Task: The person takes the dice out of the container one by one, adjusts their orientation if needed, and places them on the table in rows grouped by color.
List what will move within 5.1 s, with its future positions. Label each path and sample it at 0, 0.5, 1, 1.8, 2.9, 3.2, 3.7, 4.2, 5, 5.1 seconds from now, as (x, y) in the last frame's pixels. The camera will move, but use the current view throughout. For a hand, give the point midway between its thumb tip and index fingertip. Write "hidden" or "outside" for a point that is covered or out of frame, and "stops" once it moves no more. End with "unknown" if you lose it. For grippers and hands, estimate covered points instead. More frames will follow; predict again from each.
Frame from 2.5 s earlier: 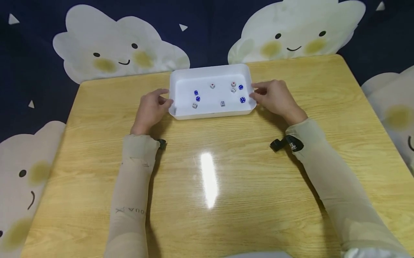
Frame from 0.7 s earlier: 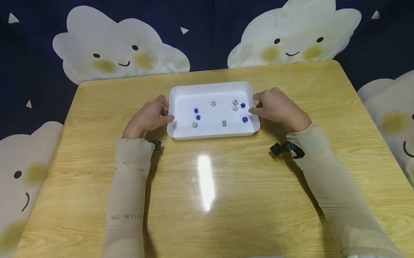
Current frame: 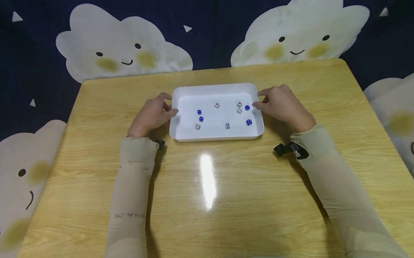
left hand: (176, 105) (176, 104) (179, 102) (181, 102) (180, 101) (180, 101) (178, 99) (190, 100) (204, 120) (206, 123)

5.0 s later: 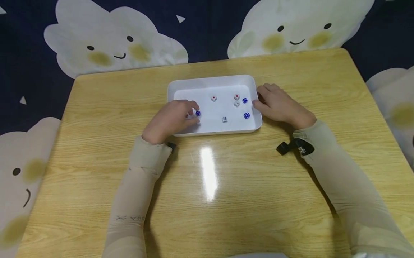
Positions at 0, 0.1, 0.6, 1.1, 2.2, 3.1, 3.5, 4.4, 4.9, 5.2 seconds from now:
white die: (194, 120) (194, 120) (193, 119) (192, 119) (188, 115) (181, 109) (176, 106) (163, 97) (153, 96) (152, 97)
left hand: (200, 116) (201, 118) (199, 121) (197, 121) (193, 116) (187, 111) (182, 108) (166, 98) (158, 96) (156, 97)

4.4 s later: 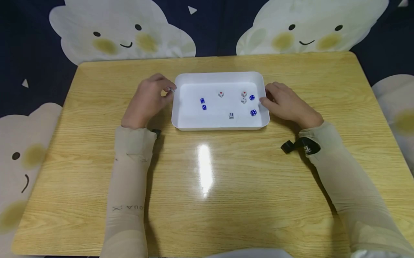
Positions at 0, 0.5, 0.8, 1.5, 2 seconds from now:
white die: (170, 90) (160, 89) (158, 90) (157, 95) (157, 95)
left hand: (174, 91) (165, 88) (162, 90) (160, 94) (159, 95)

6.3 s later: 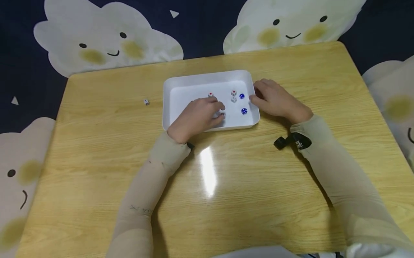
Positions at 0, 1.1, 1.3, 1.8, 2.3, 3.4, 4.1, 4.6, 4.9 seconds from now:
white die: (222, 115) (221, 115) (221, 115) (218, 113) (211, 109) (186, 94) (183, 93) (179, 92) (177, 92)
left hand: (224, 114) (222, 116) (222, 116) (218, 115) (213, 109) (188, 96) (185, 95) (182, 94) (179, 93)

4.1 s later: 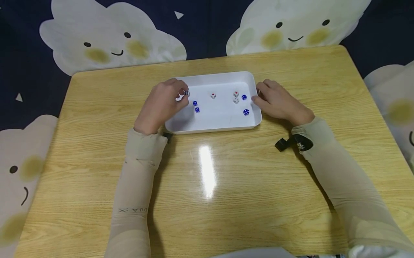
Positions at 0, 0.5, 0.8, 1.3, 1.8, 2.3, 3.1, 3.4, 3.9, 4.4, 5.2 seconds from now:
white die: (186, 93) (183, 92) (180, 92) (172, 90) (163, 89) (160, 88) (159, 94) stops
left hand: (188, 95) (185, 94) (182, 93) (173, 91) (164, 90) (160, 89) (159, 94) (161, 95) (161, 98) (161, 98) (155, 95)

